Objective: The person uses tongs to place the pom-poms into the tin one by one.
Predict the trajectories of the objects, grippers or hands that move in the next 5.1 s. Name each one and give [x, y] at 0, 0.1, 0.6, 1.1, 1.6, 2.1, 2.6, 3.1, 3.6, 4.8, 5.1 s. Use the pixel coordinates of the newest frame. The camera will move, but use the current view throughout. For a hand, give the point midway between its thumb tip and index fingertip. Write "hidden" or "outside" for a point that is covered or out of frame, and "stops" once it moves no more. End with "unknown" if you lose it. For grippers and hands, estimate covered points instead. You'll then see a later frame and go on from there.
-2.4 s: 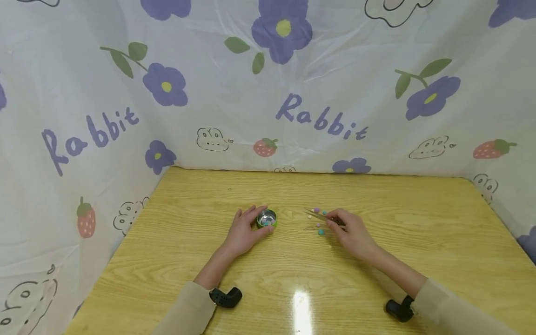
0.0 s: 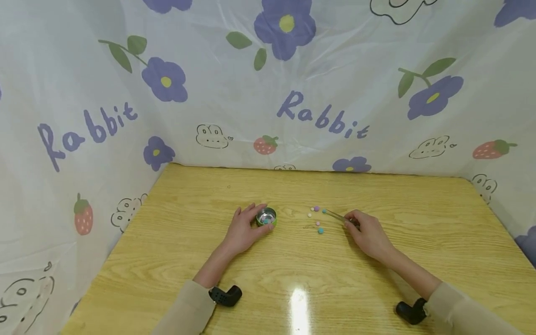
metal tweezers: [342, 218] [341, 218] [342, 218] [343, 218] [340, 215] [335, 213] [323, 211] [309, 212] [297, 216] [304, 212] [316, 209]
small teal pom-pom: [324, 211] [324, 211] [324, 211] [326, 211] [321, 208] [316, 207] [304, 204] [290, 206] [277, 211] [269, 217] [269, 217]
right hand: [335, 221] [335, 221] [335, 220] [336, 220] [333, 218] [327, 216] [317, 214] [302, 215] [290, 219] [296, 213] [306, 210]

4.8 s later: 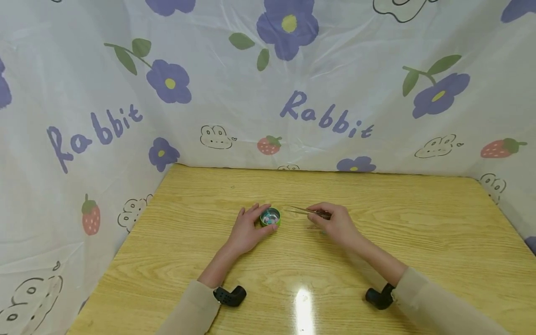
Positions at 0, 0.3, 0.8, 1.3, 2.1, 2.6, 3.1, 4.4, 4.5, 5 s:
metal tweezers: [307, 212] [320, 209] [335, 207] [344, 208] [343, 210] [342, 210] [342, 208] [323, 203] [321, 202] [312, 204]
purple pom-pom: [320, 209] [320, 209] [320, 209] [320, 209] [320, 209] [319, 208] [319, 205] [300, 199] [298, 199] [288, 202]
right hand: [299, 213] [310, 210] [325, 208] [335, 208] [334, 209] [333, 211] [333, 208] [315, 204] [314, 204] [305, 205]

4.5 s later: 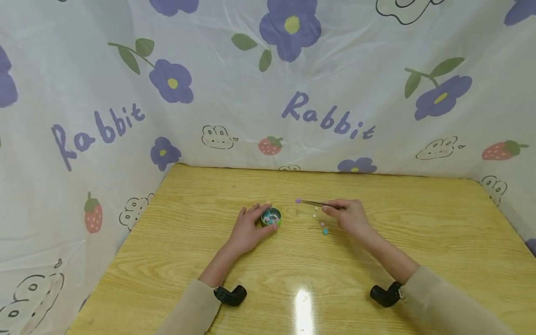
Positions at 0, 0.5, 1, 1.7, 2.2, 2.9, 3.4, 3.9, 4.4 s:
metal tweezers: [322, 204] [312, 206] [300, 213] [298, 215] [299, 215] [318, 212] [331, 210] [337, 210] [338, 212]
purple pom-pom: [298, 200] [288, 203] [277, 212] [274, 215] stops
right hand: [315, 205] [305, 207] [294, 214] [294, 215] [292, 216] [308, 211] [322, 210] [328, 210] [330, 210]

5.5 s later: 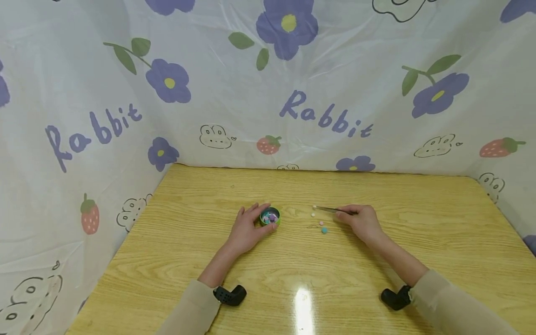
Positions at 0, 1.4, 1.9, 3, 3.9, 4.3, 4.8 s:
metal tweezers: [336, 209] [321, 205] [305, 210] [295, 217] [296, 217] [299, 216] [313, 215]
small white pom-pom: [315, 207] [298, 201] [282, 208] [274, 217] hidden hidden hidden
right hand: [328, 210] [313, 207] [298, 212] [288, 219] [288, 218] [291, 217] [305, 214]

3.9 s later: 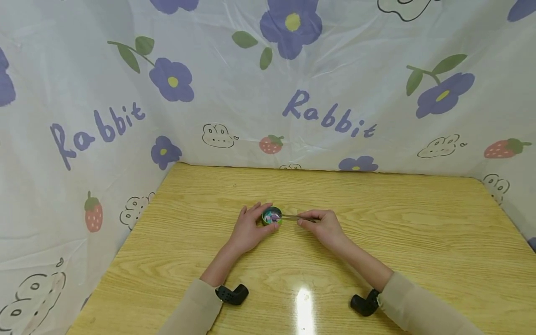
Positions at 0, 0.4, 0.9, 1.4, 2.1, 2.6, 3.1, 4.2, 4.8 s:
metal tweezers: [298, 217] [302, 216] [316, 215] [332, 216] [338, 217] [339, 218] [338, 219] [334, 215] [322, 212]
small cream pom-pom: [315, 214] [315, 214] [315, 214] [315, 214] [315, 214] [315, 214] [315, 214] [311, 211] [300, 209]
right hand: [290, 218] [293, 217] [307, 214] [322, 215] [330, 217] [330, 218] [329, 219] [327, 216] [316, 213]

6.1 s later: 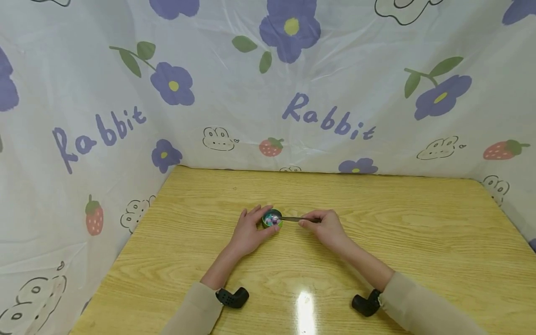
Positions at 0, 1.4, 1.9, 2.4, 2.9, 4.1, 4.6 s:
metal tweezers: [298, 219] [307, 221] [324, 222] [340, 224] [348, 227] [349, 228] [343, 222]
right hand: [291, 220] [299, 222] [315, 222] [332, 224] [339, 227] [340, 229] [335, 223]

